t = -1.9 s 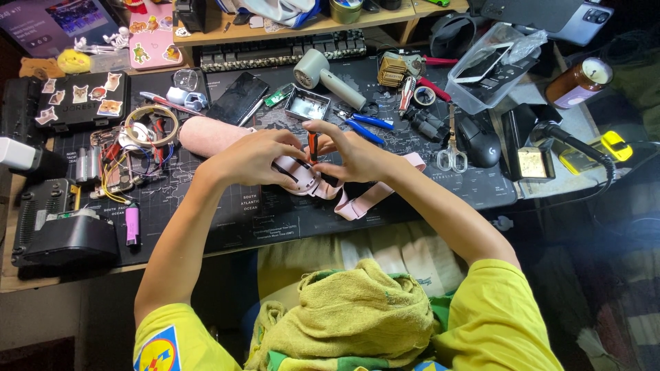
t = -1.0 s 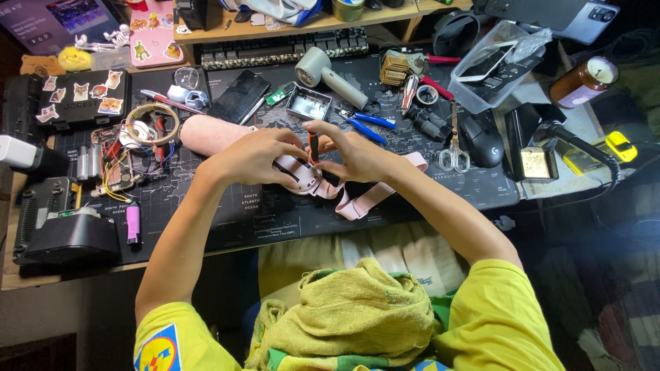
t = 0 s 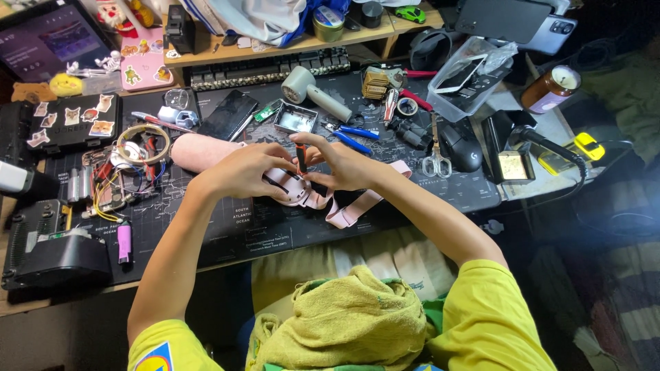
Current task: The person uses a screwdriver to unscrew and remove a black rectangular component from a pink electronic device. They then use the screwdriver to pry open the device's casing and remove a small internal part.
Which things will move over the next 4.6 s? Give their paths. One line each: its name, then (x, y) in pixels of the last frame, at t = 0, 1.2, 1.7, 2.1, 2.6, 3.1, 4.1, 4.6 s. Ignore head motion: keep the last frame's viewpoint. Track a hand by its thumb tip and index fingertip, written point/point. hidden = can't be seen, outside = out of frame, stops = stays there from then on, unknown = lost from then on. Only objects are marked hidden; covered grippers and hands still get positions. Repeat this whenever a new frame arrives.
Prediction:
orange and black screwdriver: (301, 158) (302, 157) (303, 159) (337, 111) (374, 77) (376, 76) (374, 75) (365, 81)
left hand: (291, 204)/(295, 171) (289, 203)/(294, 170) (292, 203)/(296, 169) (299, 169)/(299, 152) (292, 117)/(301, 116) (299, 119)/(300, 118) (299, 114)/(294, 105) (294, 142)/(292, 150)
right hand: (305, 176)/(292, 132) (304, 180)/(294, 133) (302, 180)/(297, 139) (315, 140)/(349, 79) (341, 102)/(396, 45) (343, 99)/(398, 44) (344, 102)/(394, 43) (338, 104)/(386, 50)

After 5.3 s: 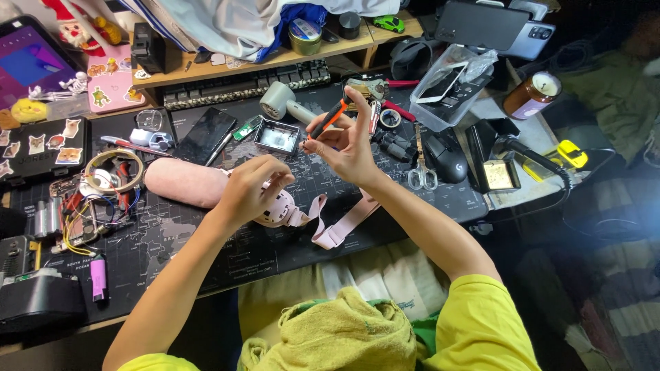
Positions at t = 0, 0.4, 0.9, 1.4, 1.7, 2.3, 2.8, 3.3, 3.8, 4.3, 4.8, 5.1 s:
orange and black screwdriver: (328, 120) (323, 124) (320, 133) (323, 136) (323, 137) (319, 141) (312, 141) (297, 161) (283, 167) (277, 176) stops
pink electronic device with strap: (268, 205) (268, 205) (268, 205) (268, 205) (268, 205) (268, 205) (254, 198) (259, 206) stops
left hand: (291, 175)/(290, 178) (295, 176)/(296, 175) (287, 166)/(292, 167) (295, 169)/(292, 165) (296, 170)/(292, 166) (298, 171)/(292, 167) (258, 223)/(259, 176) (244, 226)/(266, 185) (248, 219)/(270, 180) (253, 227)/(272, 181) stops
right hand: (307, 143)/(351, 86) (303, 149)/(345, 91) (299, 157)/(345, 100) (300, 160)/(349, 106) (300, 160)/(347, 107) (299, 165)/(343, 111) (294, 169)/(336, 108) (286, 188)/(310, 125) (278, 192)/(285, 147) (276, 196)/(276, 156) (277, 194)/(269, 162) (274, 194)/(270, 157)

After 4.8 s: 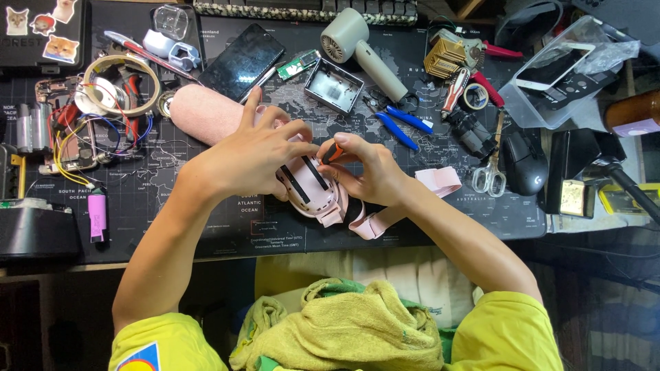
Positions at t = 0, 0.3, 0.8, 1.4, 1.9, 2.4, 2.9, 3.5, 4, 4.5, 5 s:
orange and black screwdriver: (332, 153) (332, 149) (334, 149) (333, 148) (335, 147) (334, 150) (357, 145) (370, 136) (353, 159) (348, 169) (339, 167)
left hand: (286, 199)/(321, 150) (288, 200)/(324, 150) (286, 200)/(320, 151) (288, 201)/(322, 150) (288, 200)/(323, 151) (284, 204)/(310, 153) (271, 182)/(316, 155) (274, 168)/(313, 161) (279, 179)/(314, 159) (284, 169)/(312, 160) (287, 180)/(314, 159)
right hand: (327, 170)/(337, 136) (323, 169)/(339, 130) (324, 167)/(341, 132) (322, 167)/(338, 130) (328, 168)/(341, 133) (323, 166)/(336, 126) (342, 161)/(373, 122) (354, 159)/(393, 120) (339, 175)/(372, 149) (331, 180)/(349, 162) (331, 181)/(349, 159)

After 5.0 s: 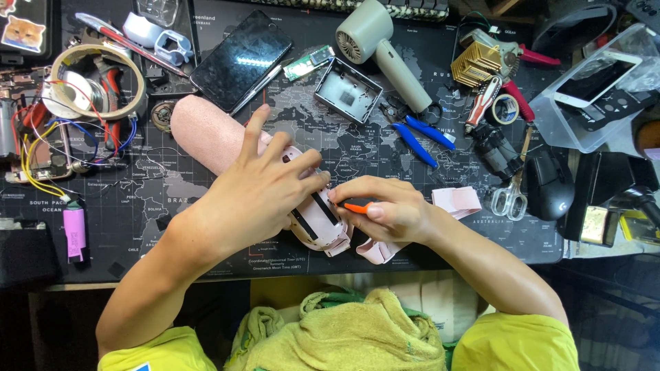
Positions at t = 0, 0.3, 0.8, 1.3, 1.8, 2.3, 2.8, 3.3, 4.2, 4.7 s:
orange and black screwdriver: (355, 207) (347, 199) (344, 197) (346, 199) (346, 193) (346, 190) (346, 186) stops
pink electronic device with strap: (313, 214) (311, 214) (307, 210) (309, 198) stops
left hand: (290, 200)/(322, 179) (286, 208)/(322, 177) (287, 227)/(315, 181) stops
right hand: (342, 214)/(372, 211) (338, 210)/(362, 196) (349, 198)/(341, 173) (342, 200)/(342, 174) (344, 196)/(345, 168) (346, 194)/(349, 162) (345, 193)/(351, 158) (339, 197)/(351, 158) stops

